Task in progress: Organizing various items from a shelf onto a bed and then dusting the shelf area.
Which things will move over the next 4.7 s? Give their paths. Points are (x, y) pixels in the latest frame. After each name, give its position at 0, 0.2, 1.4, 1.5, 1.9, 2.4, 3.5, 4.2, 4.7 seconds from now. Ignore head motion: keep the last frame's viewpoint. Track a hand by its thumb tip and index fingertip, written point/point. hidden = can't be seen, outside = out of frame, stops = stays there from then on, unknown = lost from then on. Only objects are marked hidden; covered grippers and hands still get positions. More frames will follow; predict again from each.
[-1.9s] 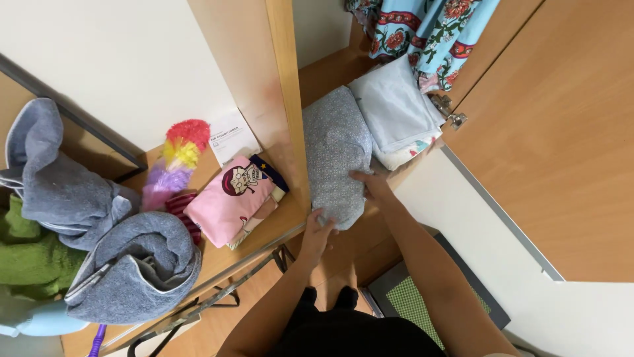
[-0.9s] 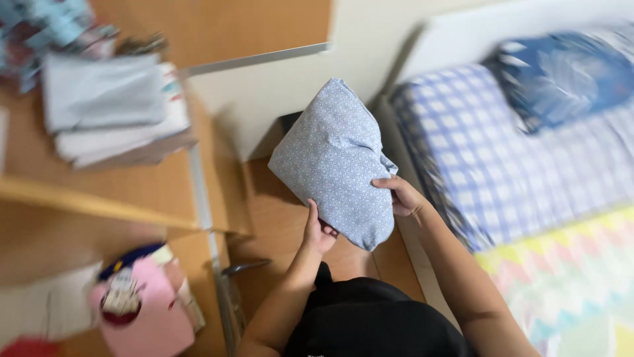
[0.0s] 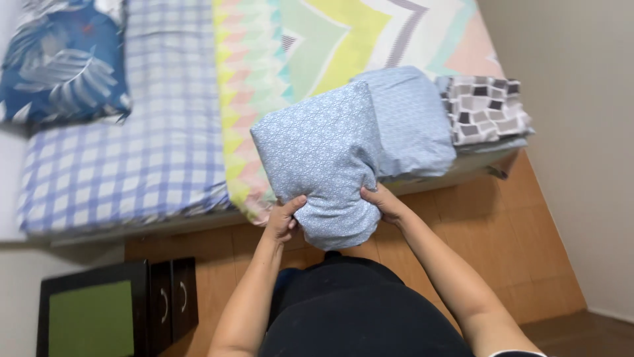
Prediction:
folded blue patterned sheet: (321, 161) (375, 147) (396, 138) (396, 137) (402, 126) (408, 108) stops
left hand: (303, 198)/(305, 195) (360, 164)/(362, 164) (415, 138)/(409, 126) (416, 136)/(408, 126) (395, 136)/(397, 133) (281, 202)/(281, 202) outside outside outside
right hand: (361, 187)/(355, 176) (415, 170)/(414, 163) (428, 122)/(428, 101) (427, 122)/(426, 102) (419, 126)/(415, 104) (307, 199)/(292, 189) outside outside outside

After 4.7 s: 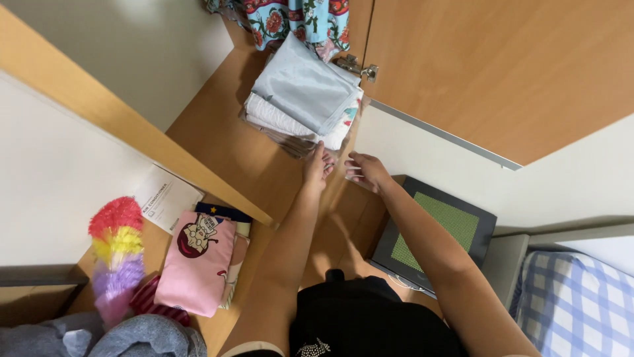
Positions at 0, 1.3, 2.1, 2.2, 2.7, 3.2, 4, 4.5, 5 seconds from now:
stack of linens with silver satin top: (303, 91) (335, 141) (523, 322) outside outside outside outside outside outside
left hand: (320, 142)/(325, 149) (325, 175)/(315, 158) outside/(482, 317) outside outside outside outside outside outside
right hand: (354, 154)/(348, 156) (386, 150)/(358, 154) outside/(556, 353) outside outside outside outside outside outside

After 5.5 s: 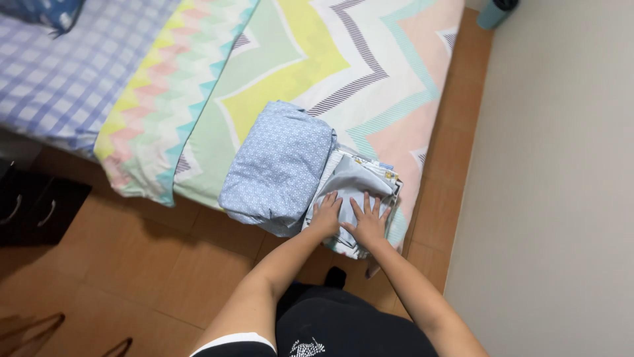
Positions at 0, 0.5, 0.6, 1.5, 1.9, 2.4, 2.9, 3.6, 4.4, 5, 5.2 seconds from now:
left hand: (344, 224)/(341, 199) (343, 214)/(339, 200) (343, 218)/(338, 203) (254, 228)/(256, 220) (115, 247)/(109, 234) outside outside outside outside outside outside
right hand: (342, 226)/(351, 199) (345, 211)/(355, 180) (345, 209)/(354, 179) (274, 218)/(274, 204) (163, 263)/(163, 243) (31, 293)/(26, 286) outside outside outside outside outside

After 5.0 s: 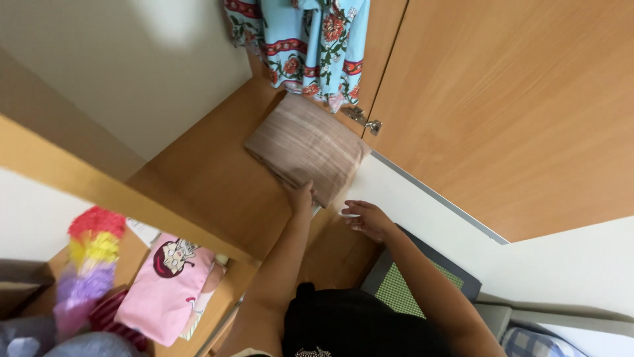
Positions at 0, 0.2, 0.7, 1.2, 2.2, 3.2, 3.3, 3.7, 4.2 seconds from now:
folded brown striped cloth: (308, 147) (309, 145) (313, 170) (319, 233) outside hidden hidden hidden hidden
left hand: (311, 181)/(291, 176) (309, 165)/(310, 171) (304, 192)/(309, 196) (320, 255)/(320, 249) outside outside unknown
right hand: (352, 204)/(346, 202) (361, 209)/(355, 207) (369, 216)/(368, 212) (353, 232)/(346, 238) outside unknown

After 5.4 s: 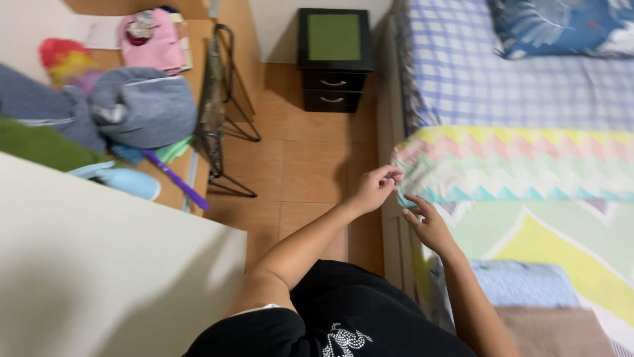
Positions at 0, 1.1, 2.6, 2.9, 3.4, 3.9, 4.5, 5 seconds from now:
stack of clothes with pink cartoon shirt: (153, 42) (153, 42) (154, 26) (165, 16) (239, 13) (343, 74) (423, 204) outside
left hand: (393, 180)/(401, 171) (286, 77)/(281, 72) (141, 21)/(129, 33) (143, 21)/(144, 34) (221, 9)/(198, 8) (339, 59)/(339, 48) (424, 191)/(430, 183) outside
right hand: (404, 213)/(406, 196) (292, 74)/(284, 73) (169, 35)/(178, 43) (162, 10)/(164, 7) (268, 13)/outside (365, 95)/(363, 74) (424, 241)/(435, 222) outside

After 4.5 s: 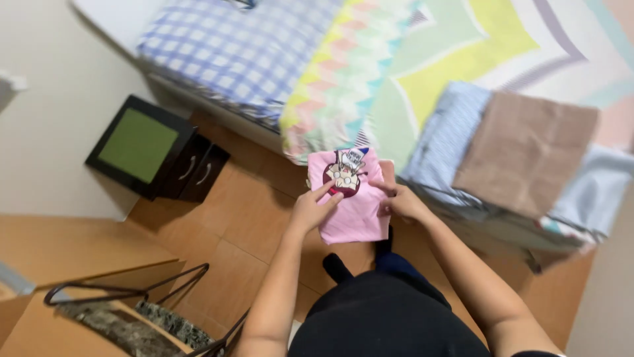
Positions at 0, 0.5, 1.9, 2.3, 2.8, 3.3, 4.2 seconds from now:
folded brown striped cloth: (527, 154) (527, 154) (538, 145) (531, 147) (597, 135) (531, 156) hidden
stack of clothes with pink cartoon shirt: (350, 194) (563, 195) (621, 191) outside (620, 190) (620, 190) hidden
left hand: (341, 197)/(335, 181) (540, 189)/(535, 176) (604, 136)/(584, 131) (572, 151)/(565, 141) (591, 127)/(595, 120) (529, 178)/(528, 174) (211, 292)/(207, 287)
right hand: (382, 208)/(370, 186) (570, 222)/(571, 191) (592, 166)/(600, 154) (622, 183)/(624, 175) (572, 163)/(563, 150) (567, 153)/(564, 143) (251, 233)/(241, 231)

